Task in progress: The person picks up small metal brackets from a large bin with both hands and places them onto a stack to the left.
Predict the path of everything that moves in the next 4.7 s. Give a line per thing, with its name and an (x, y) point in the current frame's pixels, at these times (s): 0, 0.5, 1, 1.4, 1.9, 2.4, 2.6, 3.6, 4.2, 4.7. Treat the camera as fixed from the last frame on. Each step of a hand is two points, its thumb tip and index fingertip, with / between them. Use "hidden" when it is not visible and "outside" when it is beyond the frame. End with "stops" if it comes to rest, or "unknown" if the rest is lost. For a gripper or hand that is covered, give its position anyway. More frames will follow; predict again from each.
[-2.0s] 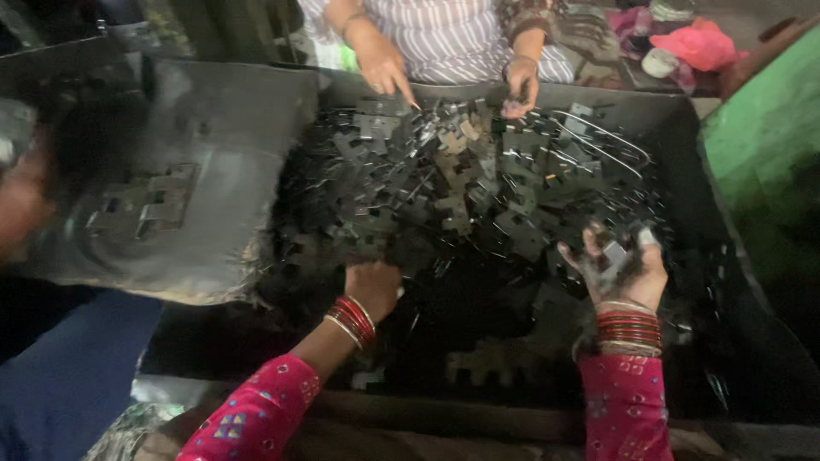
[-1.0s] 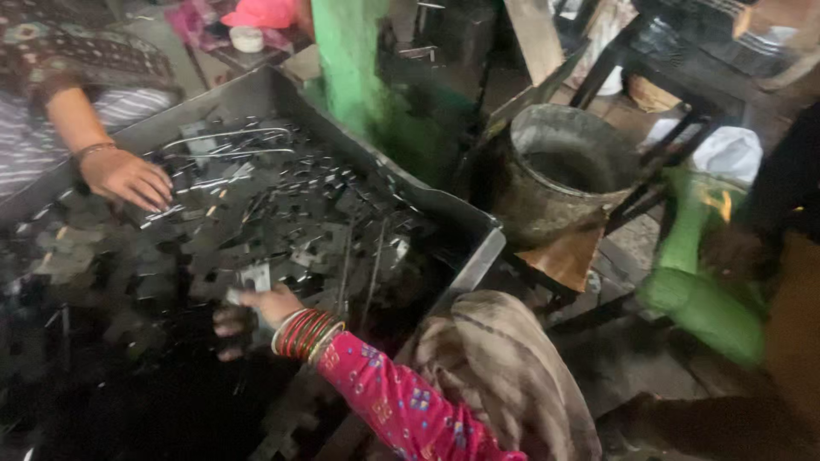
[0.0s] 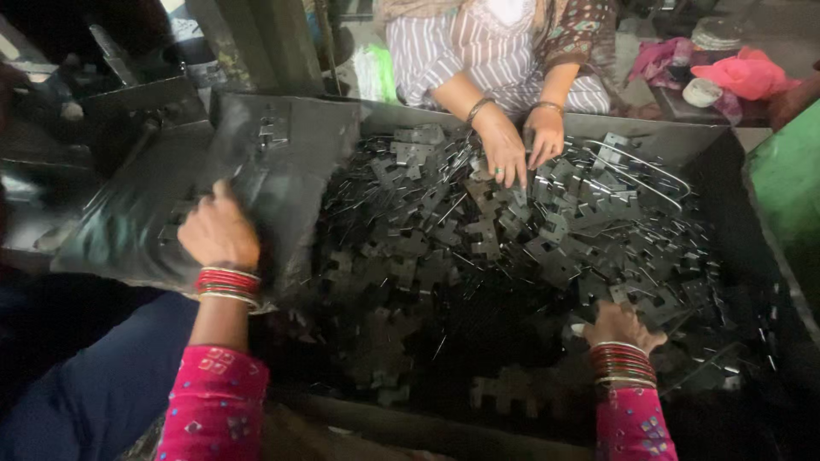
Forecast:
notched metal hinge bracket: (205, 205) (237, 220) (237, 220) (237, 220) (237, 220) hidden hidden hidden hidden hidden
notched metal hinge bracket: hidden (582, 263) (641, 294) (517, 291) (535, 313) hidden hidden hidden hidden hidden
notched metal hinge bracket: hidden hidden hidden (438, 297) (467, 284) (336, 207) (228, 210) hidden hidden hidden
notched metal hinge bracket: hidden hidden hidden hidden hidden hidden hidden (437, 273) (423, 234) (475, 299)
notched metal hinge bracket: hidden hidden hidden hidden hidden hidden hidden (539, 303) (607, 285) hidden
left hand: (226, 202)/(222, 188) (434, 305)/(432, 300) (415, 320)/(417, 300) (442, 294)/(442, 271) (468, 293)/(465, 276) (336, 230)/(335, 216) (238, 210)/(232, 190) (426, 263)/(425, 257) (406, 242)/(419, 223) (467, 315)/(466, 294)
right hand: (586, 331)/(602, 309) (620, 278)/(617, 267) (642, 283)/(626, 269) (514, 300)/(526, 292) (556, 297)/(534, 294) (582, 312)/(599, 302) (582, 320)/(605, 316) (525, 314)/(536, 299) (596, 288)/(604, 281) (489, 324)/(485, 310)

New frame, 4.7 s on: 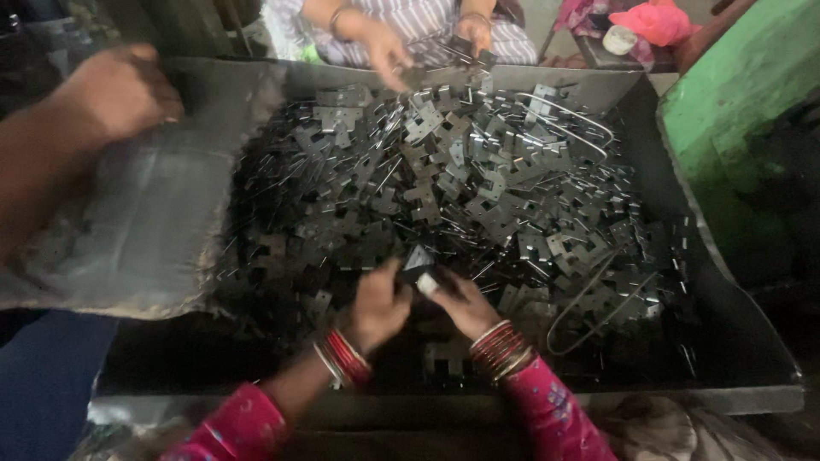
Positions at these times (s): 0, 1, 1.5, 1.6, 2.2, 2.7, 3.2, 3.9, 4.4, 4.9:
notched metal hinge bracket: (415, 266) (129, 200) hidden hidden hidden hidden hidden hidden hidden hidden
notched metal hinge bracket: hidden (512, 228) (442, 294) (455, 289) (552, 253) hidden hidden hidden hidden hidden
notched metal hinge bracket: hidden hidden hidden (362, 231) (381, 212) (416, 257) (102, 196) (119, 196) hidden hidden
notched metal hinge bracket: hidden hidden hidden hidden hidden hidden hidden (579, 259) (554, 265) (532, 270)
notched metal hinge bracket: hidden hidden hidden hidden hidden hidden hidden hidden (376, 256) (361, 231)
left hand: (408, 284)/(405, 263) (368, 270)/(369, 258) (364, 260)/(368, 235) (365, 236)/(359, 228) (367, 226)/(379, 200) (404, 269)/(403, 252) (116, 198)/(102, 184) (362, 300)/(362, 298) (370, 243)/(380, 247) (359, 226)/(364, 213)
right hand: (431, 289)/(426, 276) (530, 249)/(526, 230) (443, 293)/(453, 288) (455, 302)/(455, 299) (565, 233)/(551, 228) (443, 299)/(449, 289) (463, 317)/(468, 297) (585, 241)/(571, 228) (420, 338)/(428, 331) (535, 244)/(537, 238)

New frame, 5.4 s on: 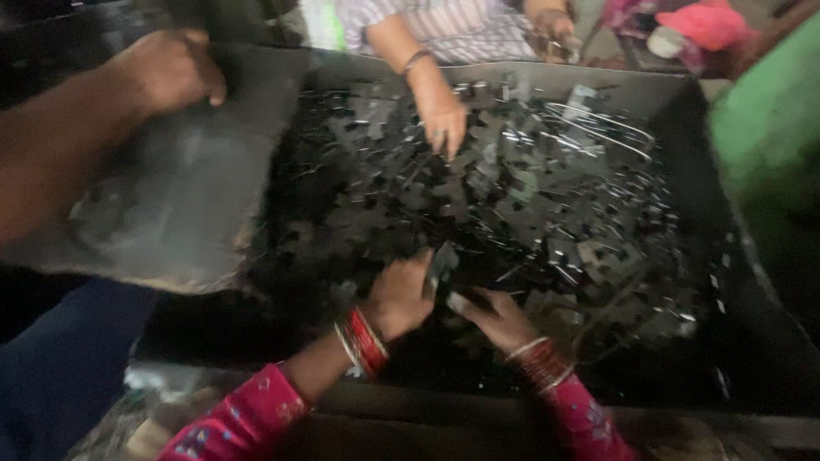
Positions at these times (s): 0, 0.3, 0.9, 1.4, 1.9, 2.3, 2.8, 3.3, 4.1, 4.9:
notched metal hinge bracket: (442, 266) (222, 148) (169, 196) hidden hidden hidden hidden hidden hidden hidden
notched metal hinge bracket: hidden hidden (534, 252) (493, 289) (510, 291) (523, 293) hidden hidden hidden hidden
notched metal hinge bracket: hidden hidden hidden hidden (418, 298) (421, 237) (394, 219) (219, 150) (169, 185) (169, 185)
left hand: (432, 288)/(429, 264) (233, 175)/(225, 157) (397, 319)/(397, 313) (390, 322)/(386, 319) (424, 290)/(428, 275) (396, 249)/(407, 219) (372, 234)/(375, 210) (237, 177)/(203, 143) (379, 277)/(362, 259) (360, 210)/(383, 220)
right hand: (462, 301)/(464, 289) (478, 343)/(481, 319) (572, 268)/(564, 257) (481, 301)/(483, 294) (439, 328)/(438, 313) (533, 271)/(504, 264) (522, 285)/(541, 274) (533, 287)/(532, 275) (450, 280)/(459, 282) (461, 298)/(465, 282)

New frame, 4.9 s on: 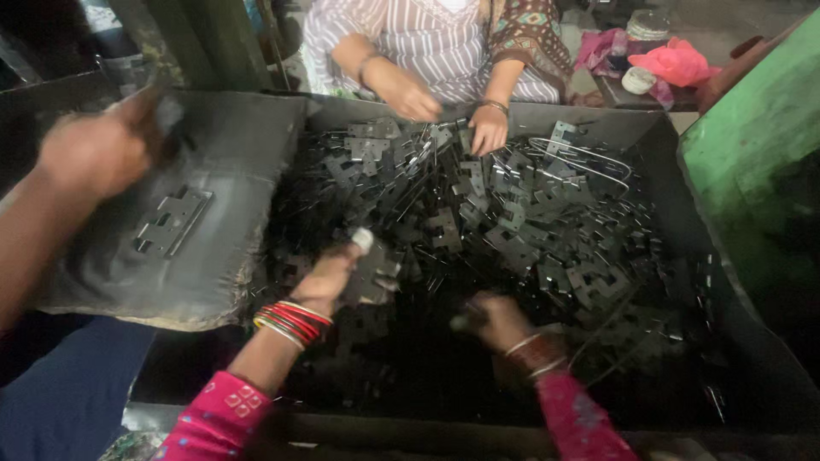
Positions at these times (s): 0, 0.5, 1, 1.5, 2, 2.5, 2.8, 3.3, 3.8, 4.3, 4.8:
notched metal hinge bracket: (372, 273) (394, 299) (392, 290) (393, 271) (428, 285) (193, 206) (183, 227) (183, 227) (183, 227) (183, 227) hidden
notched metal hinge bracket: hidden hidden hidden (553, 283) (462, 314) hidden hidden hidden hidden hidden hidden
notched metal hinge bracket: hidden hidden hidden hidden hidden hidden hidden hidden (510, 278) (691, 268) hidden
notched metal hinge bracket: hidden hidden hidden hidden hidden hidden hidden hidden hidden (379, 280) (426, 288)
left hand: (359, 241)/(381, 250) (399, 288)/(399, 279) (392, 280)/(393, 266) (380, 255)/(390, 248) (407, 304)/(412, 288) (198, 221)/(173, 180) (379, 298)/(378, 283) (367, 319)/(370, 300) (408, 327)/(414, 313) (374, 282)/(381, 273) (422, 286)/(428, 277)
right hand: (458, 325)/(462, 309) (447, 342)/(440, 331) (456, 343)/(450, 330) (550, 272)/(547, 261) (451, 314)/(451, 304) (520, 350)/(520, 321) (519, 343)/(523, 329) (513, 366)/(512, 341) (530, 286)/(529, 274) (693, 265)/(698, 239) (509, 290)/(496, 274)

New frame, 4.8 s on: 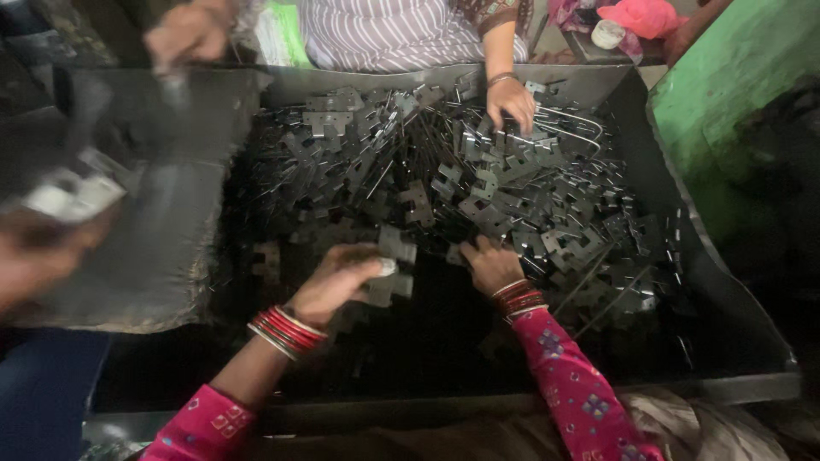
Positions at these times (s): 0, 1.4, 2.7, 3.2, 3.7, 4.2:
notched metal hinge bracket: (389, 266) (184, 194) hidden hidden hidden hidden
notched metal hinge bracket: hidden hidden (368, 277) (355, 259) (371, 270) (370, 266)
notched metal hinge bracket: hidden hidden (475, 284) (435, 298) hidden hidden
left hand: (384, 265)/(392, 254) (205, 221)/(197, 217) (352, 260)/(357, 249) (354, 248)/(350, 232) (376, 263)/(380, 252) (371, 267)/(368, 255)
right hand: (477, 261)/(464, 246) (510, 320)/(523, 306) (477, 265)/(455, 267) (422, 312)/(426, 296) (442, 310)/(445, 290) (433, 303)/(422, 292)

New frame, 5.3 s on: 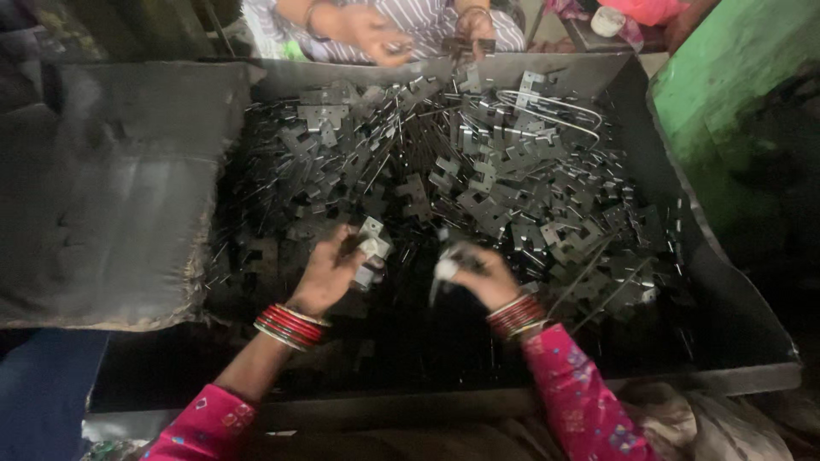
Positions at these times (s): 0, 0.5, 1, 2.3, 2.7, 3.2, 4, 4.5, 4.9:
notched metal hinge bracket: (370, 252) (399, 267) (122, 173) hidden hidden hidden hidden hidden hidden
notched metal hinge bracket: (459, 259) (434, 294) hidden hidden hidden hidden hidden hidden hidden
notched metal hinge bracket: hidden hidden hidden (347, 231) (421, 292) (128, 188) (90, 223) stops
left hand: (367, 253)/(370, 240) (395, 290)/(404, 270) (134, 205)/(94, 165) (350, 240)/(345, 210) (425, 299)/(416, 277) (142, 205)/(134, 192) (348, 355)/(343, 333) (333, 337)/(332, 330) (350, 311)/(346, 301)
right hand: (444, 277)/(442, 264) (444, 277)/(432, 276) (521, 312)/(522, 293) (433, 256)/(432, 250) (446, 271)/(432, 271) (517, 308)/(509, 283) (663, 235)/(632, 223) (448, 296)/(471, 300) (439, 301)/(454, 280)

